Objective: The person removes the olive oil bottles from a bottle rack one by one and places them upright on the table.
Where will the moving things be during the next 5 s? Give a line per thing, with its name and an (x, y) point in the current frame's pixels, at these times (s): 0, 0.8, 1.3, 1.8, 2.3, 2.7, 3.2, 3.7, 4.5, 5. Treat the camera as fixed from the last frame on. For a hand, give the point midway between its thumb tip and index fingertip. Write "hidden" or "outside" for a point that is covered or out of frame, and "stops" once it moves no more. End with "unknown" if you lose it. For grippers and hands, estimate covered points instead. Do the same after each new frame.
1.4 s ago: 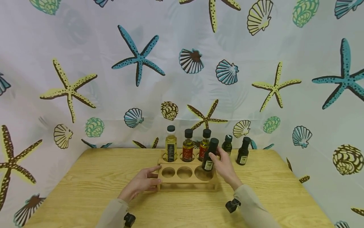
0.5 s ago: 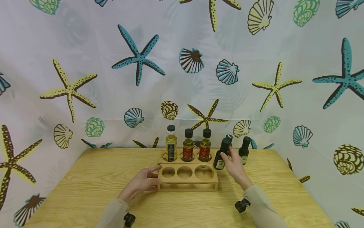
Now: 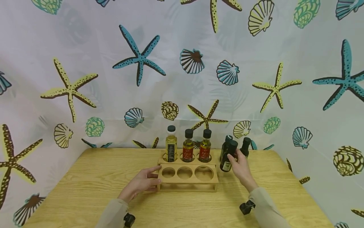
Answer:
small dark olive oil bottle: (228, 156) (242, 158) (252, 159) (259, 158) (259, 157) (260, 156) stops
right hand: (215, 147) (228, 148) (236, 150) (242, 148) (243, 149) (243, 147) (246, 144) (246, 145) (245, 145) (232, 147)

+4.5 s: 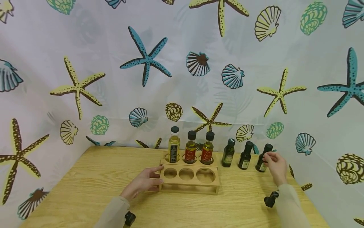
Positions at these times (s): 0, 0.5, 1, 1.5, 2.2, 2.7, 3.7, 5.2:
red-label olive oil bottle: (208, 149) (208, 149) (208, 149) (208, 149) (208, 149) (207, 149) (211, 146) (230, 152)
right hand: (248, 149) (235, 151) (220, 153) (210, 151) (200, 146) (197, 144) (199, 139) (218, 144)

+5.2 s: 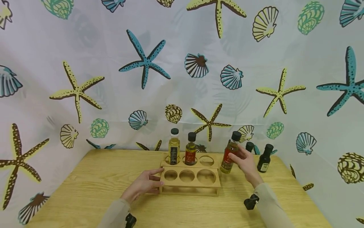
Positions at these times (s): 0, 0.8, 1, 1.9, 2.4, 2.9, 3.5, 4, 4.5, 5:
red-label olive oil bottle: (230, 153) (235, 161) stops
right hand: (218, 145) (223, 152) (223, 154) (224, 154) (224, 154) (225, 153) (229, 150) (225, 155) (213, 157) (201, 159)

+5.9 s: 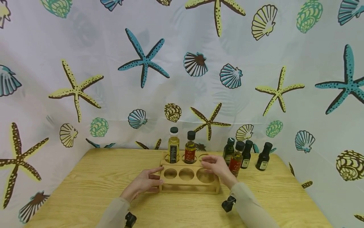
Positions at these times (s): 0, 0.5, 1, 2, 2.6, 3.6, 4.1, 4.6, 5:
red-label olive oil bottle: (190, 148) (190, 148) (190, 148) (190, 149) (192, 148) (197, 145) (204, 148) (210, 150) (216, 153)
right hand: (191, 155) (186, 151) (183, 145) (179, 143) (181, 141) (186, 137) (192, 140) (198, 142) (204, 144)

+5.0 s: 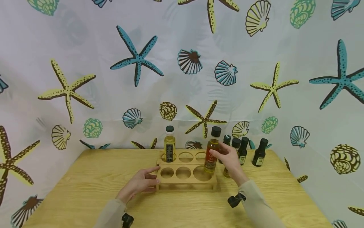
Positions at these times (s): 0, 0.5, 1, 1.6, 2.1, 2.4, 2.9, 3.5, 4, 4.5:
red-label olive oil bottle: (212, 151) (220, 152) (228, 152) (236, 154) (242, 154) (244, 155) (249, 154) (250, 158) stops
right hand: (200, 142) (208, 142) (214, 144) (221, 144) (227, 145) (228, 145) (236, 145) (236, 149) stops

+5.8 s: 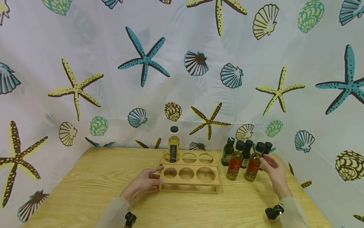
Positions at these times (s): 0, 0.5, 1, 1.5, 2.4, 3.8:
right hand: (245, 151) (242, 153) (233, 152) (221, 153) (199, 152) (177, 146)

